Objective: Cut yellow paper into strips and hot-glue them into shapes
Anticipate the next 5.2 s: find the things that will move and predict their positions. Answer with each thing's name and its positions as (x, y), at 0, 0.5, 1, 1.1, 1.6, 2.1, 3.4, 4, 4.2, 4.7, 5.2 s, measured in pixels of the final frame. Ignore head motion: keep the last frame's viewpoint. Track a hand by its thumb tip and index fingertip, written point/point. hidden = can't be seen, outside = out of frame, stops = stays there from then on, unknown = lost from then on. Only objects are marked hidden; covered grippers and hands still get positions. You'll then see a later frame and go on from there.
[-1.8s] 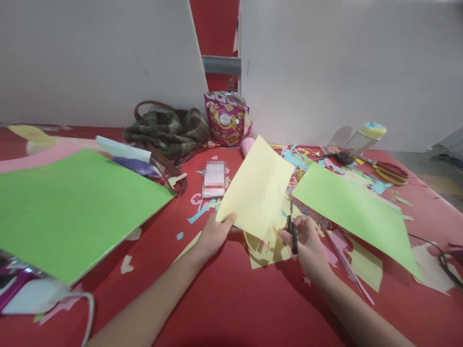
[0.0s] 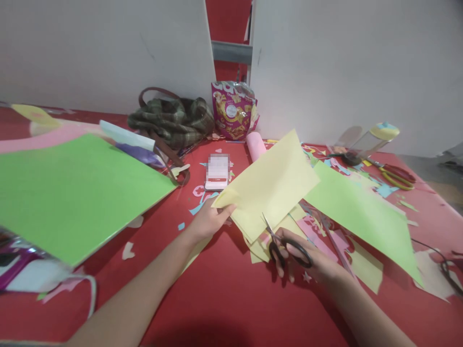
black-handled scissors: (281, 243) (279, 243) (279, 244) (279, 244) (279, 244) (279, 244) (279, 245) (279, 246) (279, 246) (287, 252) (294, 257)
stacked yellow paper sheets: (269, 188) (269, 187) (267, 188) (268, 188) (267, 188) (269, 191) (268, 191) (267, 192) (267, 193) (268, 199) (274, 209)
left hand: (238, 207)/(239, 209) (238, 207)/(237, 211) (238, 206)/(238, 211) (238, 207)/(237, 212) (237, 206)/(238, 205) (237, 208)/(238, 209) (239, 208)/(239, 213) (239, 208)/(239, 208) (239, 208)/(240, 206) (239, 210)/(244, 201) (241, 214)/(249, 206)
right hand: (286, 247)/(284, 254) (286, 249)/(282, 254) (283, 250)/(280, 253) (283, 251)/(280, 252) (281, 250)/(282, 250) (282, 247)/(280, 250) (281, 251)/(287, 250) (279, 250)/(288, 250) (278, 249)/(288, 249) (293, 253)/(293, 257) (296, 261)/(298, 261)

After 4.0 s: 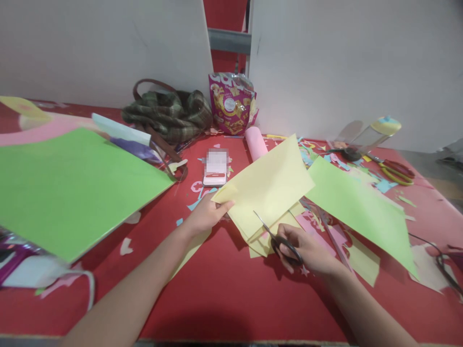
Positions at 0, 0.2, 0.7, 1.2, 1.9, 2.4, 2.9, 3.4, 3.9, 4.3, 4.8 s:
black-handled scissors: (278, 241) (278, 241) (286, 247) (292, 252) (283, 250) (279, 248) (291, 234) (311, 214) (293, 233) (286, 248) (281, 247)
stacked yellow paper sheets: (265, 188) (265, 189) (267, 195) (273, 205) (280, 205) (283, 204) (256, 177) (274, 197) (260, 185) (271, 196) (279, 201)
left hand: (237, 203)/(237, 204) (238, 203)/(239, 202) (238, 206)/(242, 197) (240, 210)/(247, 201) (246, 216)/(250, 205) (247, 216)/(251, 205) (235, 200)/(235, 195) (244, 211)/(247, 201) (236, 202)/(237, 197) (241, 207)/(245, 197) (245, 213)/(248, 202)
right hand: (277, 245)/(286, 245) (277, 244)/(286, 245) (291, 248)/(291, 252) (294, 256)/(296, 256) (288, 253)/(288, 257) (283, 250)/(280, 257) (292, 242)/(291, 239) (294, 221)/(313, 220) (294, 236)/(298, 242) (288, 249)/(291, 262) (281, 248)/(280, 257)

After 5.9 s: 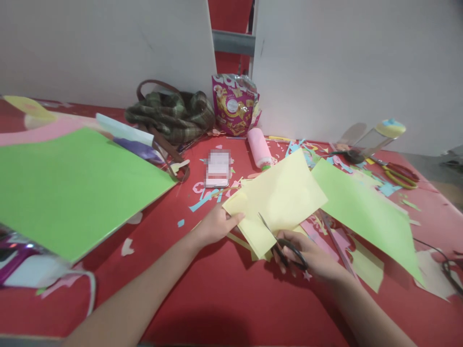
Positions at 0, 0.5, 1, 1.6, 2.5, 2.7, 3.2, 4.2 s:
left hand: (248, 215)/(251, 202) (247, 214)/(251, 201) (249, 216)/(251, 203) (249, 216)/(250, 203) (250, 218)/(251, 206) (250, 218)/(251, 208) (252, 223)/(255, 211) (253, 223)/(255, 211)

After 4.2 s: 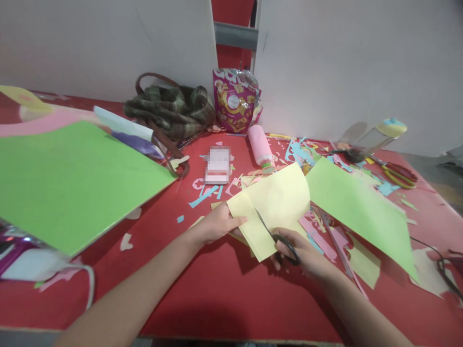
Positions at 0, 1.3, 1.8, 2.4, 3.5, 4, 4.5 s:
stacked yellow paper sheets: (273, 205) (274, 210) (273, 213) (274, 213) (274, 216) stops

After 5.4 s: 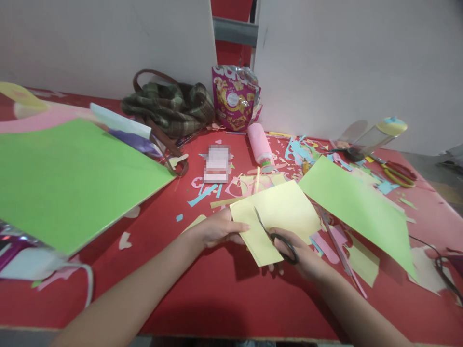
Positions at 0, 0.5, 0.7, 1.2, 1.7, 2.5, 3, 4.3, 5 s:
black-handled scissors: (275, 238) (274, 238) (274, 237) (274, 237) (274, 238) (277, 237) (295, 224) (278, 227) (276, 243)
stacked yellow paper sheets: (276, 218) (276, 217) (277, 218) (278, 217) (278, 218) (279, 220) (266, 209) (283, 229) (276, 219)
left hand: (254, 230)/(258, 213) (254, 229)/(257, 215) (254, 231)/(259, 216) (254, 231)/(259, 215) (255, 233)/(260, 217) (255, 231)/(260, 217) (251, 221)/(254, 207) (260, 223)/(260, 231) (253, 211)/(254, 205)
right hand: (273, 240)/(268, 252) (271, 241)/(269, 252) (271, 241)/(269, 251) (271, 240)/(267, 250) (270, 241)/(269, 250) (274, 239)/(270, 250) (302, 240)/(295, 233) (277, 237)/(279, 235) (277, 249)/(276, 254)

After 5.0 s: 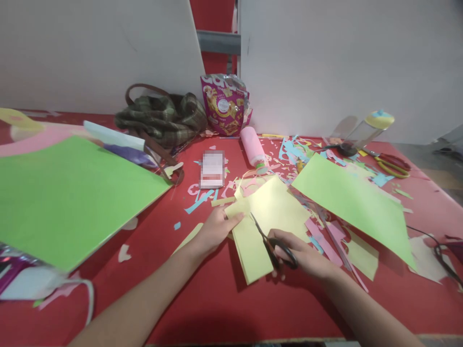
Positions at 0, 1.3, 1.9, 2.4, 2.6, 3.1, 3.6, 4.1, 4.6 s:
stacked yellow paper sheets: (271, 220) (276, 223) (276, 223) (276, 222) (277, 222) (278, 221) (281, 219) (284, 217) (285, 224)
left hand: (248, 213)/(250, 207) (250, 220)/(256, 216) (252, 221)/(258, 217) (251, 222)/(258, 220) (251, 223)/(257, 220) (252, 222)/(259, 220) (253, 225)/(259, 222) (252, 227)/(259, 226) (251, 228)/(257, 230)
right hand: (273, 249)/(273, 254) (267, 246)/(268, 251) (269, 243)/(266, 249) (267, 243)/(265, 248) (265, 243)/(267, 250) stops

